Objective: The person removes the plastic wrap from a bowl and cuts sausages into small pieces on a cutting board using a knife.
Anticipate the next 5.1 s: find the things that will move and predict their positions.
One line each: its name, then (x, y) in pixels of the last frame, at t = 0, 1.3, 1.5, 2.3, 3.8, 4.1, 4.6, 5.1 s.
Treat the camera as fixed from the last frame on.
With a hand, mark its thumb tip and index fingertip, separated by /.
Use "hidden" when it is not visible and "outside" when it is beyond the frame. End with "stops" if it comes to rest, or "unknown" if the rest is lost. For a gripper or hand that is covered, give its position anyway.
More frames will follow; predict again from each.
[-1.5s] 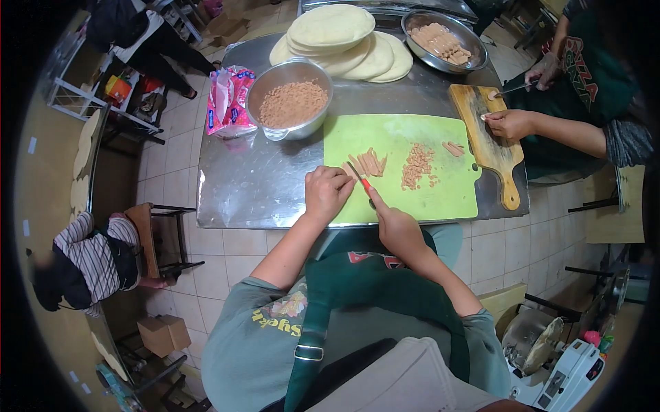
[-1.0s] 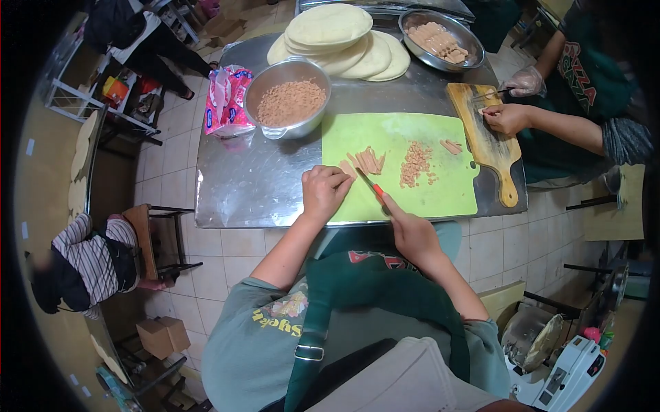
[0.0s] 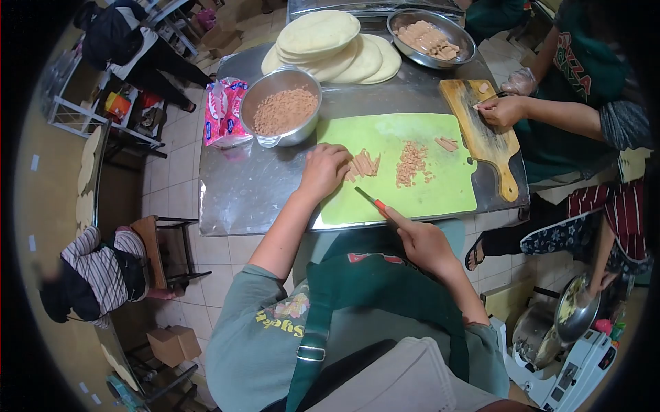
red-handled utility knife: (379, 206) (371, 195) (371, 194) (384, 188) (374, 190) (366, 182) (358, 181) (383, 202)
left hand: (348, 165)/(346, 158) (341, 188)/(338, 182) (341, 184)/(336, 178) (345, 174)/(343, 169) (345, 177)/(340, 172) (345, 177)/(341, 174) (345, 177)/(342, 175) (341, 175)/(342, 167)
right hand: (403, 233)/(388, 205) (392, 222)/(380, 198) (392, 221)/(380, 197) (400, 215)/(393, 190) (394, 213)/(384, 190) (384, 207)/(375, 184) (378, 208)/(366, 183) (406, 228)/(393, 204)

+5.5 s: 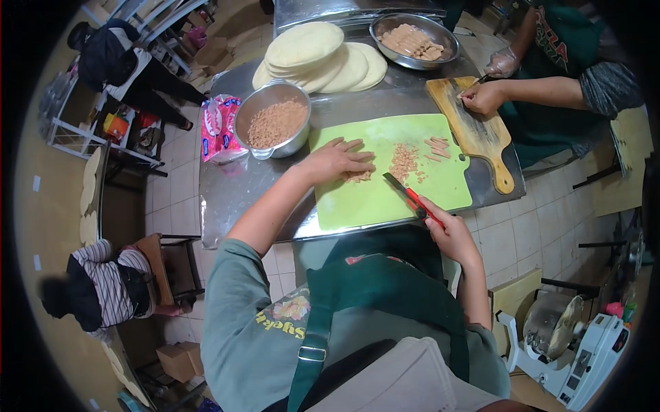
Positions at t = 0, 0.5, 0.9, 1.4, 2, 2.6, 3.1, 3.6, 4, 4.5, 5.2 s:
red-handled utility knife: (411, 196) (411, 200) (398, 183) (390, 178) (387, 187) (382, 187) (381, 188) (391, 205) (380, 184) (387, 192) (381, 189)
left hand: (350, 177)/(372, 166) (363, 174)/(376, 161) (369, 176)/(364, 157) (369, 182)/(361, 160) (369, 183)/(366, 167) (369, 178)/(368, 169) (371, 178)/(369, 170) (369, 179)/(370, 170) (366, 179)/(367, 171) (367, 179)/(367, 171) (366, 180)/(363, 178)
right hand: (428, 222)/(420, 198) (422, 225)/(418, 202) (408, 210)/(404, 186) (403, 213)/(394, 182) (401, 222)/(392, 193) (395, 224)/(387, 193) (392, 224)/(386, 192) (401, 240)/(397, 211) (390, 218)/(386, 191) stops

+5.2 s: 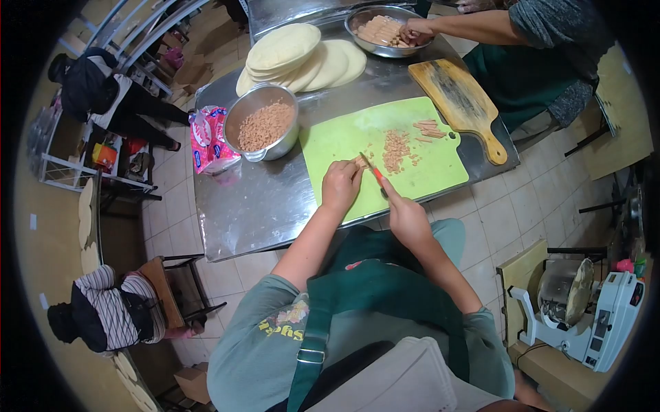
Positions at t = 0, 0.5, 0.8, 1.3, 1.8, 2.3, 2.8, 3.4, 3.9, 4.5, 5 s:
red-handled utility knife: (377, 175) (387, 188) (372, 177) (369, 175) (380, 186) (379, 196) (364, 177) (371, 184) (368, 189) (368, 185) (376, 195)
left hand: (361, 169)/(358, 168) (361, 172)/(359, 168) (358, 173)/(358, 168) (358, 173)/(356, 170) (357, 175)/(356, 171) (354, 174)/(354, 173) (354, 175)/(352, 175) (353, 177)/(350, 176) stops
right hand: (393, 206)/(387, 178) (400, 219)/(393, 192) (387, 209)/(379, 183) (387, 204)/(378, 178) (397, 219)/(387, 189) (395, 228)/(385, 200) (381, 209)/(372, 183) (390, 216)/(378, 187) (389, 223)/(373, 193) (386, 216)/(375, 188) (396, 227)/(383, 200)

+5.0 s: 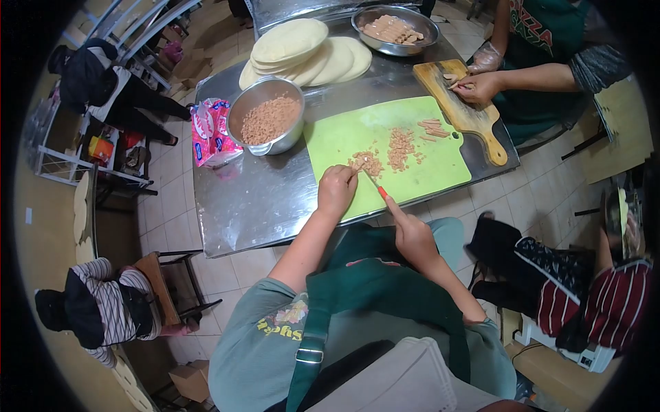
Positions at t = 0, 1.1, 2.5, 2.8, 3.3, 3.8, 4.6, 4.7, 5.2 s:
red-handled utility knife: (382, 192) (364, 178) (380, 201) (367, 187) (360, 183) (375, 194) (379, 202) (376, 198) (373, 200)
left hand: (355, 175)/(353, 175) (353, 176)/(352, 173) (349, 178)/(346, 177) (348, 179)/(346, 178) (350, 179)/(347, 178) (346, 178)/(340, 178) (337, 185)/(336, 179) (336, 186)/(334, 179) (343, 179)/(339, 179)
right hand: (400, 224)/(388, 197) (387, 209)/(372, 182) (398, 232)/(386, 204) (387, 218)/(376, 192) (382, 214)/(368, 188) (394, 223)/(382, 198) (398, 231)/(385, 203) (395, 226)/(384, 199) (393, 221)/(382, 198)

